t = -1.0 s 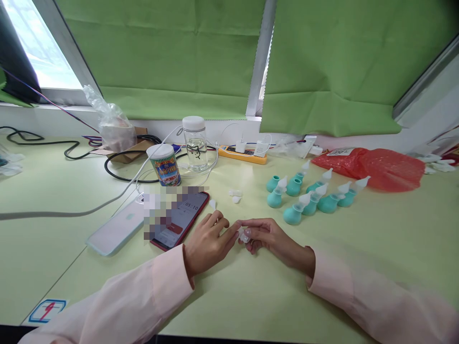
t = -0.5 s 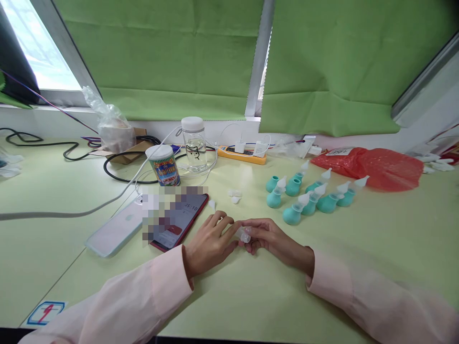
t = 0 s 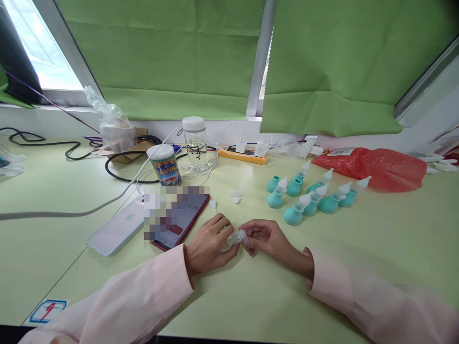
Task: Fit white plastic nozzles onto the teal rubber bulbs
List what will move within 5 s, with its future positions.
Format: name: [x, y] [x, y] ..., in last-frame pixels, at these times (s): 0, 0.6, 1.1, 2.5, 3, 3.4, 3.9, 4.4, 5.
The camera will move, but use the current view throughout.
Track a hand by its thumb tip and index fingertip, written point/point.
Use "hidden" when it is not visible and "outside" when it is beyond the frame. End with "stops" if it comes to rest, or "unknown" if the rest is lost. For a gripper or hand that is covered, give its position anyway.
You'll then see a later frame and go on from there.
clear plastic nozzle base: [237, 238] [236, 236] [235, 232] [235, 233] [235, 239] [233, 243] [236, 245] [235, 249] [238, 238]
white plastic nozzle tip: [236, 200] [235, 200] [244, 207] [249, 230] [248, 236] [246, 243] [248, 244] [247, 251] [248, 237]
left hand: [239, 241]/[237, 239] [239, 242]/[238, 236] [236, 240]/[234, 233] [240, 239]/[240, 230] [248, 247]/[246, 237] [248, 254]/[246, 247] [250, 248]/[243, 256] [251, 258]/[244, 264] [249, 241]/[252, 241]
right hand: [243, 242]/[240, 233] [240, 208]/[234, 195] [245, 213]/[242, 205] [246, 239]/[242, 230] [245, 246]/[241, 237] [245, 251]/[244, 249] [247, 249]/[244, 246] [252, 261]/[246, 258] [258, 248]/[247, 224]

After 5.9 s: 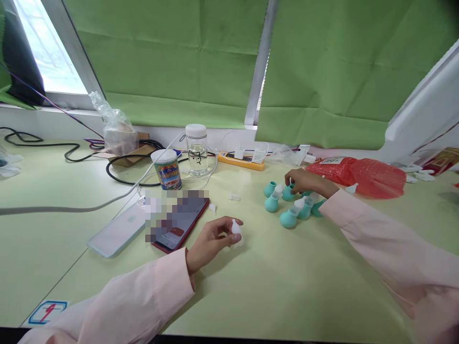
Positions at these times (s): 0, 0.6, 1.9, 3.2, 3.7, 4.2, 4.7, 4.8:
clear plastic nozzle base: [237, 236] [237, 228] [249, 244] [251, 242] [254, 248] [253, 253] [260, 218] [260, 203]
white plastic nozzle tip: [235, 227] [227, 229] [237, 242] [240, 237] [243, 245] [244, 250] [268, 211] [265, 193]
teal rubber bulb: [288, 193] [257, 234] [268, 247] [270, 249] [271, 254] [271, 253] [251, 232] [254, 214]
left hand: [245, 236]/[243, 228] [241, 233]/[237, 225] [245, 249]/[248, 244] [246, 246]/[247, 238] [249, 253]/[251, 255] [249, 254]/[249, 262] [232, 222]/[235, 218] [229, 224]/[233, 220]
right hand: [293, 191]/[288, 186] [263, 232]/[261, 225] [263, 252]/[260, 251] [255, 251]/[252, 236] [258, 258]/[251, 249] [256, 262]/[255, 259] [258, 224]/[259, 224] [257, 207]/[260, 207]

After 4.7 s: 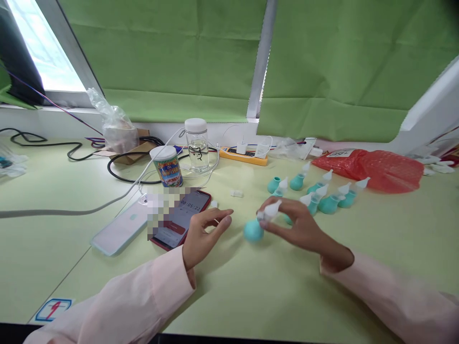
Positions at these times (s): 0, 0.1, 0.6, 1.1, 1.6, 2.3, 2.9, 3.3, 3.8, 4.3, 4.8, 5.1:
clear plastic nozzle base: [263, 216] [263, 200] [255, 196] stops
white plastic nozzle tip: [272, 209] [269, 190] [257, 188] stops
teal rubber bulb: [253, 230] [256, 212] [252, 203] stops
clear plastic nozzle base: [237, 193] [237, 193] [237, 193] [238, 210] [239, 230] [242, 230] [243, 228] [242, 228] [243, 228] [242, 226] [239, 230] [240, 230]
left hand: [233, 221]/[237, 216] [231, 222]/[235, 218] [222, 226]/[227, 229] [223, 234]/[231, 239] [233, 227]/[233, 228] [239, 232]/[239, 229] [239, 234]/[246, 234] [236, 239]/[249, 238] [232, 235]/[249, 238] [238, 224]/[236, 222] [237, 224]/[242, 231] [240, 231]/[242, 227]
right hand: [260, 222]/[262, 222] [260, 204]/[263, 204] [253, 193]/[250, 177] [230, 198]/[224, 198] [237, 235]/[239, 222] [243, 228]/[241, 219] [246, 225]/[245, 218] [245, 226]/[245, 220] [246, 224]/[245, 219] [245, 229]/[250, 221] [280, 178]/[284, 165] [272, 180]/[279, 175]

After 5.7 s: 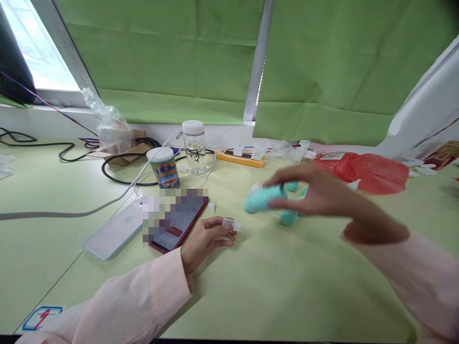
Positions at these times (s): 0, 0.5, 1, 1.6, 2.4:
clear plastic nozzle base: [232, 226] [236, 230] [238, 236] [238, 242] [241, 245]
teal rubber bulb: [264, 199] [256, 239] [256, 244] [257, 244] [260, 245]
left hand: [234, 227]/[236, 225] [238, 233]/[239, 229] [243, 238]/[242, 235] [246, 249]/[246, 240] [220, 220]/[235, 210]
right hand: [267, 202]/[264, 191] [254, 245]/[246, 236] [254, 245]/[251, 243] [253, 261]/[252, 252] [250, 263]/[248, 255]

